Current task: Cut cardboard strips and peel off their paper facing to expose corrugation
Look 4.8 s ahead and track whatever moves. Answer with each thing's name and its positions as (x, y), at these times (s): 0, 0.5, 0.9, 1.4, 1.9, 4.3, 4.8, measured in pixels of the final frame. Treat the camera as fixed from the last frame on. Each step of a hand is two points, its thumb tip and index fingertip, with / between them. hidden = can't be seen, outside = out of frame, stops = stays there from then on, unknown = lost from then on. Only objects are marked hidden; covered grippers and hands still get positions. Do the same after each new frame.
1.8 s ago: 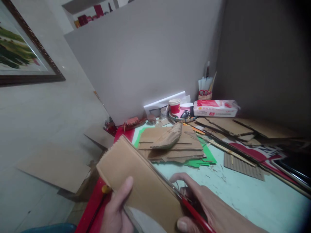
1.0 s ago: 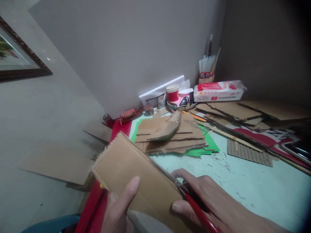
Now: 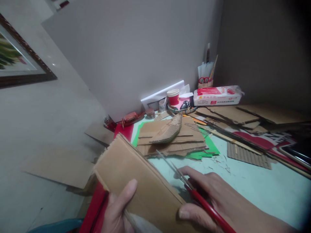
red-handled scissors: (192, 190) (185, 199) (184, 197) (182, 198) (182, 198) (179, 198) (184, 194)
right hand: (172, 205)/(181, 194) (189, 232)/(176, 201) (187, 227)/(177, 194) (185, 225)/(179, 197) (185, 222)/(181, 200) (166, 212)/(171, 206) (162, 211)/(181, 208)

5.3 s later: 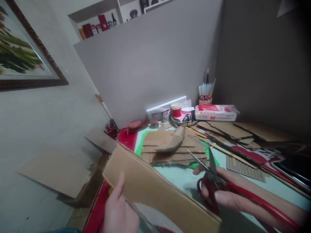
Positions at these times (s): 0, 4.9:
brown cardboard panel: (155, 199) (169, 185)
left hand: (128, 176)/(137, 167) (180, 189)/(175, 159)

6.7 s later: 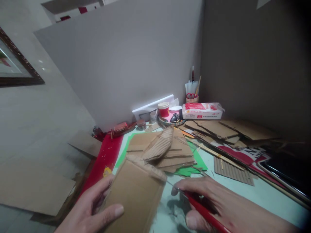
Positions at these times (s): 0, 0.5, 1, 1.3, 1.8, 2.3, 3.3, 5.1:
brown cardboard panel: hidden hidden (135, 199) (137, 200) (134, 208) (144, 224) (147, 226) (147, 230)
red-handled scissors: (189, 197) (190, 200) (190, 197) (190, 198) (189, 203) (195, 218) (196, 226) hidden
right hand: (183, 220)/(175, 197) (180, 219)/(176, 201) (178, 211)/(180, 205) (177, 208)/(187, 214) (191, 212)/(199, 221) outside outside unknown

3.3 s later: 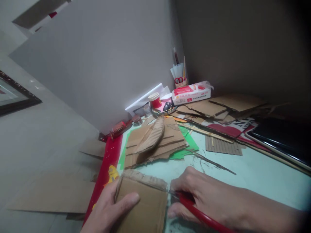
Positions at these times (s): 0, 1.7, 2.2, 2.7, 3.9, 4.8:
brown cardboard panel: (142, 207) (139, 210) (142, 211) (145, 214) (149, 219) hidden
red-handled scissors: (184, 200) hidden (181, 202) hidden (180, 205) (180, 192)
left hand: (137, 190)/(140, 177) (140, 199)/(146, 174) (142, 202)/(150, 179) (149, 205)/(158, 181) (161, 218)/(166, 198) unknown

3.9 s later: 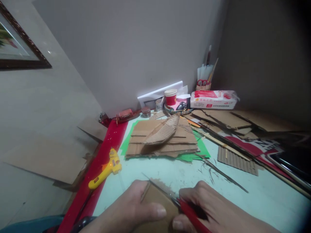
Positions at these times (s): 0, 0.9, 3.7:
brown cardboard panel: (156, 210) hidden (139, 202)
red-handled scissors: (181, 204) (184, 192) (161, 164)
right hand: (172, 227)/(192, 231) (172, 205)/(196, 212) (240, 216)/(217, 190)

